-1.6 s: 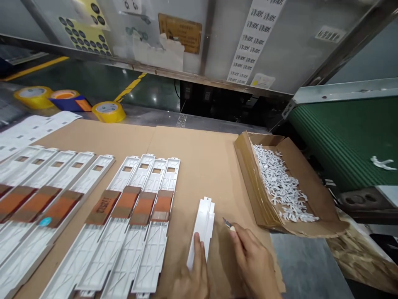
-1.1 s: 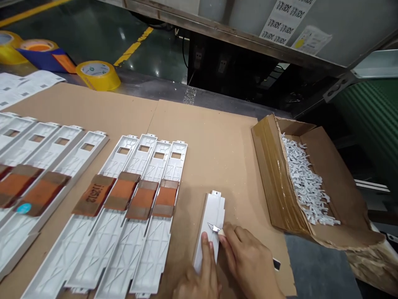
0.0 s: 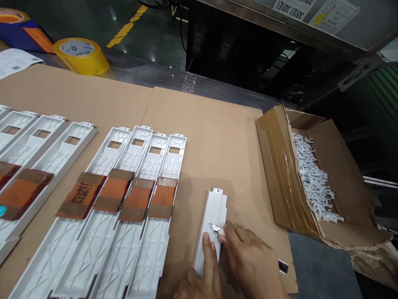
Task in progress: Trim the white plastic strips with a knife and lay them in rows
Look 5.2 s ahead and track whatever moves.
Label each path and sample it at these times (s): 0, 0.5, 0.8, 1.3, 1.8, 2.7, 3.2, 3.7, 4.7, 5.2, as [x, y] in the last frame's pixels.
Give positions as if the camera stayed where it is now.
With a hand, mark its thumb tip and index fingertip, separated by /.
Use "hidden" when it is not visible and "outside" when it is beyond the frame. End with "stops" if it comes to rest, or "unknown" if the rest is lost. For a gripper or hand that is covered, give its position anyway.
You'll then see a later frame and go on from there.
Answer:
craft knife with cream handle: [222, 233] [222, 232] [224, 233] [228, 230] [224, 254] [245, 235] outside hidden hidden hidden
white plastic strip with one square hole: [210, 238] [209, 237] [210, 237] [211, 236] [211, 234] [211, 237] outside hidden outside outside
left hand: [210, 268]/[209, 244] [210, 268]/[209, 245] [209, 269]/[210, 245] [209, 267]/[211, 244] [209, 267]/[208, 243] [212, 268]/[212, 243] [129, 298]/[203, 263] unknown
right hand: [224, 236]/[226, 234] [225, 235]/[226, 232] [226, 234]/[227, 237] [226, 235]/[224, 229] [223, 243]/[215, 235] [240, 234]/[238, 214] unknown

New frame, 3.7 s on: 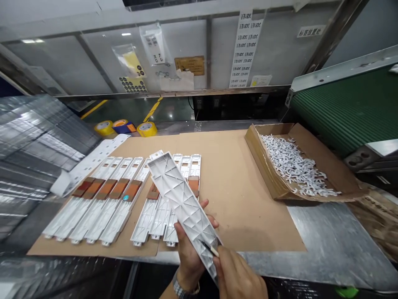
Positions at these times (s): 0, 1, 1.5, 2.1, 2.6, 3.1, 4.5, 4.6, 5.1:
craft knife with cream handle: [215, 252] hidden hidden [229, 249] [212, 241] [208, 246] [225, 201] stops
white plastic strip with one square hole: [188, 218] [183, 222] [181, 222] [197, 233] [189, 239] [187, 272] [136, 219] [129, 223] [137, 212]
left hand: [176, 223]/[204, 204] [171, 226]/[193, 202] [169, 228]/[192, 204] [187, 213]/[208, 206] [191, 215]/[210, 222] [197, 238]/[219, 268] [104, 239]/[142, 221] [112, 237]/[141, 221] [130, 198]/[144, 198]

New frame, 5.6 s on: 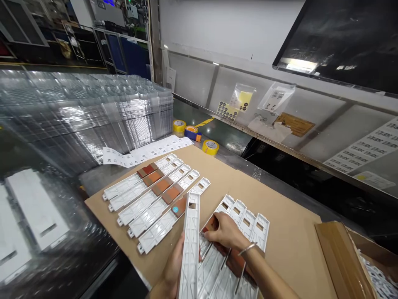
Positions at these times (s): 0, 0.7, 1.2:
white plastic strip with one square hole: [190, 253] [193, 270] [202, 278]
orange taped block with black numbers: [211, 226] [194, 278] [200, 296]
left hand: [188, 231]/[201, 248] [189, 249]/[191, 242] outside/[203, 262]
right hand: [208, 235]/[211, 228] [199, 295]/[195, 248] [210, 256]/[205, 251]

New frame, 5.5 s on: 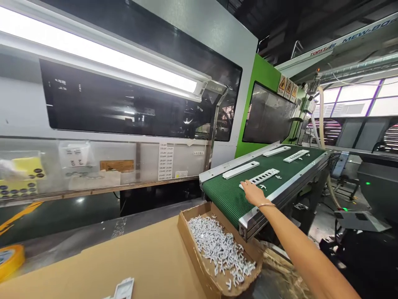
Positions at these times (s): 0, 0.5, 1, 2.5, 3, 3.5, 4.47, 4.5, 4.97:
white plastic strip with several holes: [261, 177] [227, 182] outside outside outside outside outside outside outside
right hand: [239, 191]/[240, 186] [220, 206]/[214, 203] unknown

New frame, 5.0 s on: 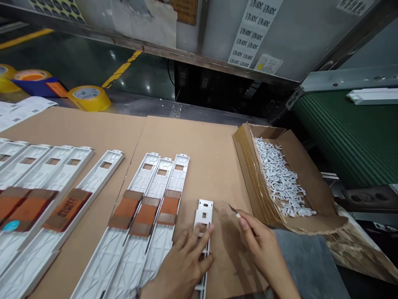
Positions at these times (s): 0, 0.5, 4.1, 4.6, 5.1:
craft knife with cream handle: [239, 216] [298, 231] [236, 218] stops
white plastic strip with several holes: [200, 249] [203, 239] [208, 286] outside outside
left hand: [209, 265]/[215, 253] [184, 274]/[204, 242] unknown
right hand: [241, 220]/[233, 212] [296, 242]/[293, 225] [234, 247]/[224, 229] outside/[240, 273] outside/[261, 275]

